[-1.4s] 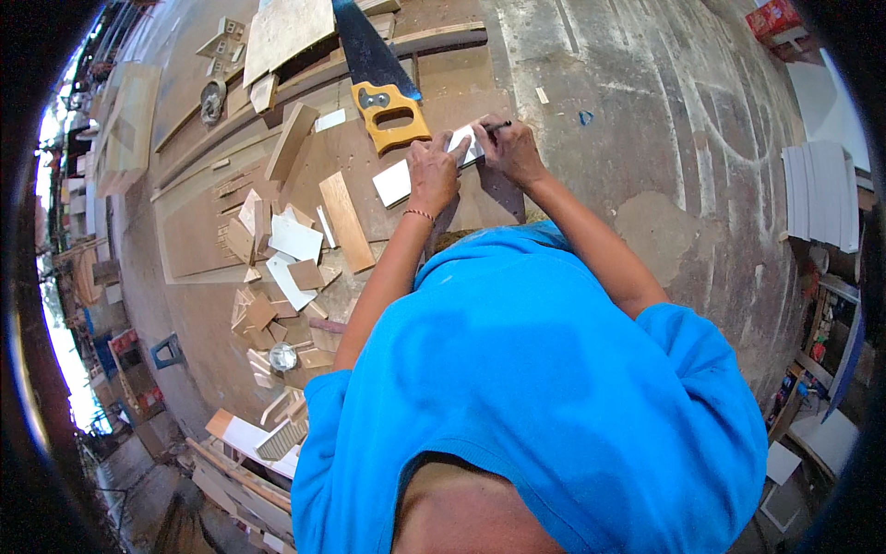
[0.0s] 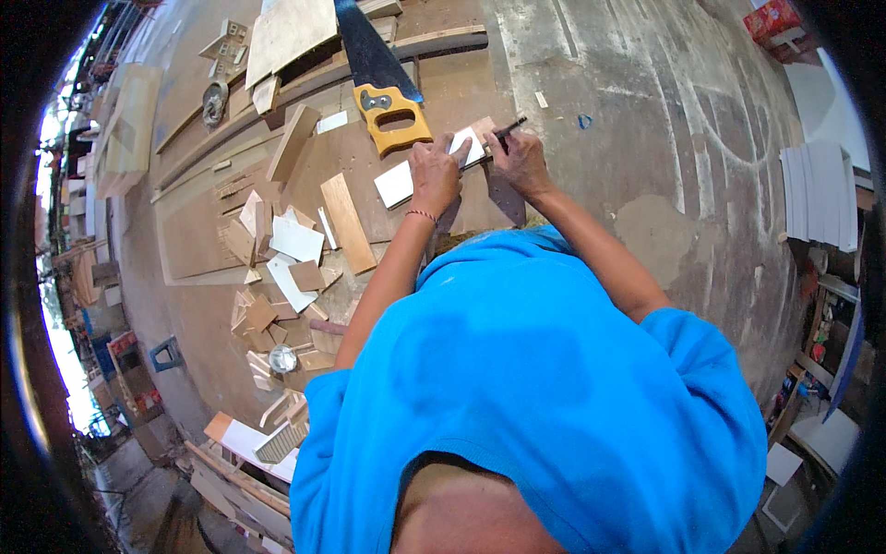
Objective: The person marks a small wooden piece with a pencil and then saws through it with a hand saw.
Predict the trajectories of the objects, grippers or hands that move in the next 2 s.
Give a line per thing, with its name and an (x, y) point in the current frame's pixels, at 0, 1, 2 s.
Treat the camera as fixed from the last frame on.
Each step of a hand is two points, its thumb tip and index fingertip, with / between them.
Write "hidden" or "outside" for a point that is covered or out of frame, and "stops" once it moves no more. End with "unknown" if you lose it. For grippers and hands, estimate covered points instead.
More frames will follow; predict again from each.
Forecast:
dark pencil: (508, 127) (359, 182) (364, 185)
white L-shaped square template: (432, 166) (325, 201) (315, 217)
small brown plywood strip: (480, 130) (480, 130) (443, 181)
left hand: (449, 169)/(469, 142) (333, 200)/(326, 172) (451, 206)/(440, 175)
right hand: (488, 136)/(493, 138) (362, 196)/(369, 192) (394, 136)/(395, 129)

